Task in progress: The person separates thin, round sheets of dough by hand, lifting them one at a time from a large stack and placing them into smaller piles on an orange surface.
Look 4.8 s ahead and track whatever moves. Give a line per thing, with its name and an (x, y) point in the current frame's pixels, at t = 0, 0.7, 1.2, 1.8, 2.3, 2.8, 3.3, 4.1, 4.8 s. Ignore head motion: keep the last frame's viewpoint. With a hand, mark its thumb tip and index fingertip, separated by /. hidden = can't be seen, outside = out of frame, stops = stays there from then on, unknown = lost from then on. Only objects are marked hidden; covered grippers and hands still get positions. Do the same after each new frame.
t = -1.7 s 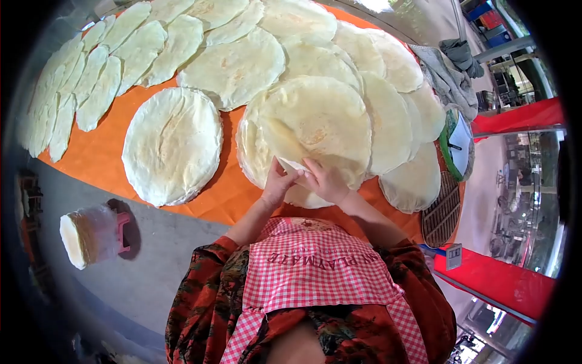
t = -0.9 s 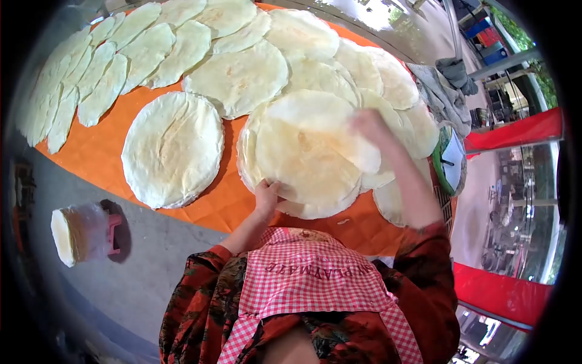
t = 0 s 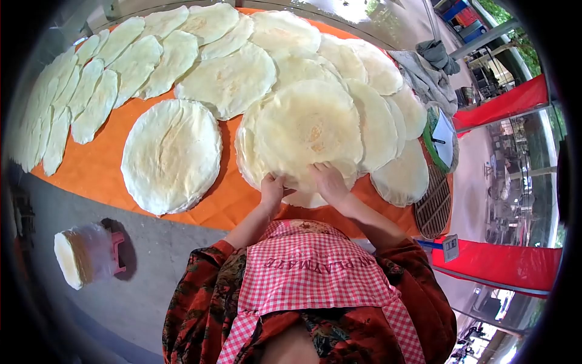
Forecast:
stack of round dough sheets: (307, 129) (323, 108) (309, 142) (308, 143) (310, 144) (316, 138) (402, 44) (300, 140) (295, 127)
left hand: (284, 176)/(286, 172) (271, 174)/(259, 167) (278, 182)/(277, 181) (281, 182)/(281, 175) (287, 180)/(283, 172) (284, 180)/(280, 176) (283, 181)/(278, 177) (280, 174)/(282, 169) (252, 153)/(254, 155)
right hand: (315, 176)/(311, 171) (340, 153)/(331, 147) (310, 183)/(308, 181) (308, 186)/(305, 180) (294, 192)/(298, 168) (338, 137)/(337, 133) (426, 39)/(420, 33) (305, 171)/(304, 166) (288, 162)/(287, 158)

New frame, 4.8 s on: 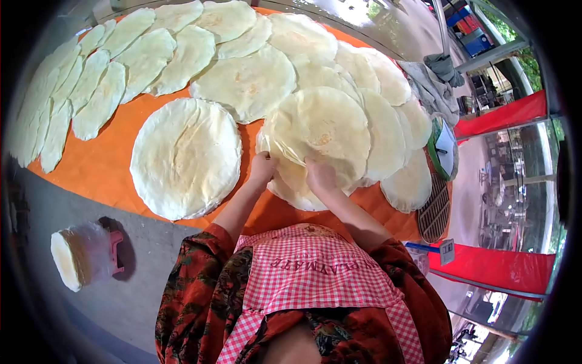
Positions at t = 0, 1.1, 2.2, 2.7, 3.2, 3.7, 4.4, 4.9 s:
stack of round dough sheets: (318, 136) (385, 90) (316, 144) (311, 151) (344, 96) (311, 145) (312, 144) (397, 90)
left hand: (275, 160)/(276, 161) (289, 160)/(280, 156) (273, 156)/(275, 157) (284, 154)/(289, 153) (270, 171)/(259, 164) (270, 177)/(274, 172) (280, 175)/(273, 167) (277, 175)/(273, 171)
right hand: (310, 170)/(309, 166) (416, 79)/(414, 72) (303, 174)/(302, 166) (310, 164)/(308, 154) (348, 141)/(343, 139) (304, 177)/(298, 172) (291, 182)/(294, 161) (424, 75)/(421, 68)

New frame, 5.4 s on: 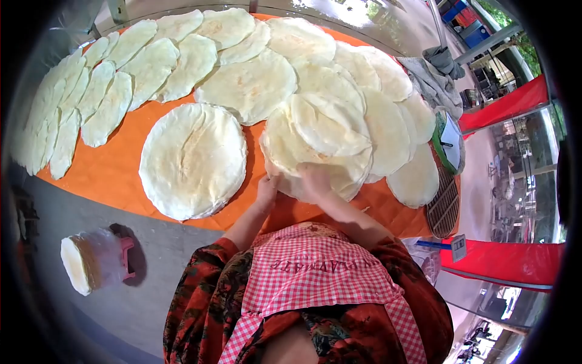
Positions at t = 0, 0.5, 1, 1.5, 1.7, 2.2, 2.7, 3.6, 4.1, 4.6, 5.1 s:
stack of round dough sheets: (318, 144) (313, 143) (318, 120) (362, 169) (329, 168) (320, 167) (327, 172) (254, 136) (184, 158) stops
left hand: (278, 174)/(281, 174) (282, 176)/(288, 174) (275, 165)/(246, 140) (298, 184)/(291, 157) (285, 177)/(281, 170) (287, 174)/(284, 173) (288, 192)/(284, 184) (184, 136)/(185, 114) (140, 168)/(139, 158) (137, 167)/(130, 162) (147, 175)/(135, 168)
right hand: (303, 170)/(303, 168) (292, 184)/(294, 172) (360, 132)/(364, 126) (393, 120)/(387, 112) (353, 116)/(349, 93) (358, 209)/(349, 214) (355, 204)/(355, 194) (329, 154)/(342, 127) (218, 192)/(218, 191) (238, 175)/(246, 181) (218, 119)/(229, 107)

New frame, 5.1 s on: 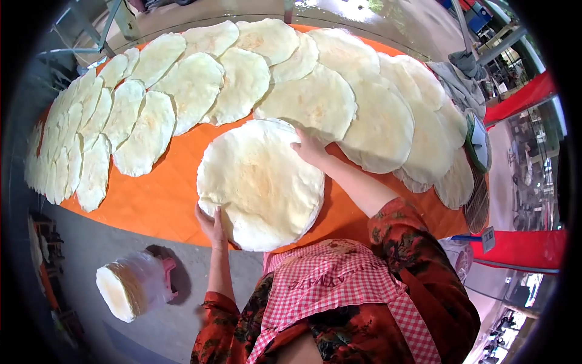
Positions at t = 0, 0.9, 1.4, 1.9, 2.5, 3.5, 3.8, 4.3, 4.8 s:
loose bunch of round dough sheets: (309, 102) (309, 102) (309, 102) (309, 102) (309, 102) (309, 103) (306, 103) (357, 107) (368, 118)
left hand: (217, 207)/(199, 201) (218, 208)/(200, 201) (202, 223)/(193, 219) (251, 256)/(271, 243) (250, 242)/(246, 239) (275, 234)/(264, 217) (320, 227)/(321, 218) (359, 201)/(356, 196) (360, 201)/(356, 196)
right hand: (292, 144)/(299, 130) (284, 142)/(283, 133) (291, 135)/(291, 119) (283, 139)/(279, 134) (299, 159)/(293, 146) (342, 123)/(349, 125) (348, 113)/(360, 118) (396, 120)/(394, 118) (408, 121)/(413, 118)

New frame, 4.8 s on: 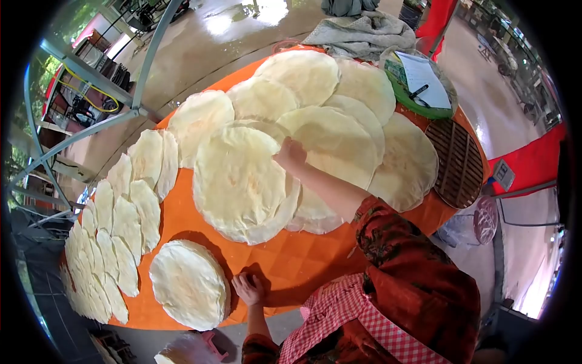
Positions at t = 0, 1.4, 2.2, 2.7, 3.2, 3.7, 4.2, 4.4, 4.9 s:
loose bunch of round dough sheets: (241, 180) (257, 173) (331, 148) (362, 147) (381, 161) (386, 160) (373, 160) (345, 113) (308, 198)
thin translucent dough sheet: (316, 224) (316, 224) (316, 224) (316, 224) (316, 224) (328, 190) (251, 223) (226, 234) (150, 239)
left hand: (254, 277)/(246, 275) (253, 274)/(244, 272) (254, 275)/(245, 273) (253, 273)/(245, 272) (252, 274)/(246, 273) (313, 200)/(311, 203) (207, 228)/(207, 224) (178, 228)/(179, 225) (125, 209)/(126, 193)
right hand: (277, 157)/(285, 145) (282, 143)/(286, 134) (376, 132)/(377, 125) (408, 133)/(400, 121) (429, 162)/(442, 157) (432, 159)/(425, 149) (414, 141)/(408, 131) (382, 73)/(382, 71) (305, 261)/(300, 261)

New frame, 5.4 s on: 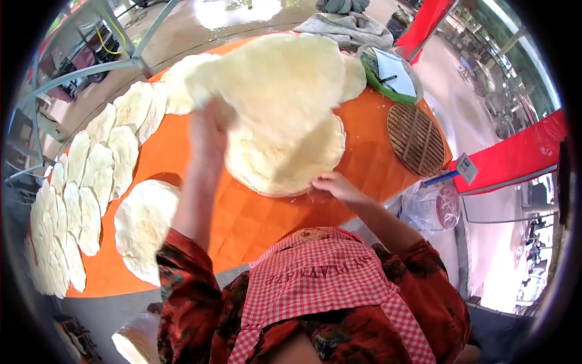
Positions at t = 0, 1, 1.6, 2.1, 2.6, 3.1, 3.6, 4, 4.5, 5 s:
loose bunch of round dough sheets: (285, 155) (285, 155) (285, 155) (279, 143) (280, 142) (280, 144) (280, 144) (276, 141) stops
thin translucent dough sheet: (271, 86) (300, 134) (286, 104) hidden hidden hidden hidden hidden hidden hidden
left hand: (212, 96)/(215, 95) (300, 172)/(300, 172) (262, 175)/(257, 177) (261, 176)/(263, 171) (270, 170)/(266, 170) (269, 176)/(267, 174) (266, 174)/(266, 170) (268, 171)/(268, 167) (243, 181)/(236, 179) (248, 180)/(243, 179)
right hand: (314, 181)/(310, 186) (283, 164)/(284, 148) (294, 118)/(297, 120) (292, 171)/(287, 163) (289, 174)/(287, 168) (333, 9)/(332, 6) (290, 146)/(283, 144) (283, 172)/(277, 165) (302, 71)/(289, 70) (280, 164)/(276, 163)

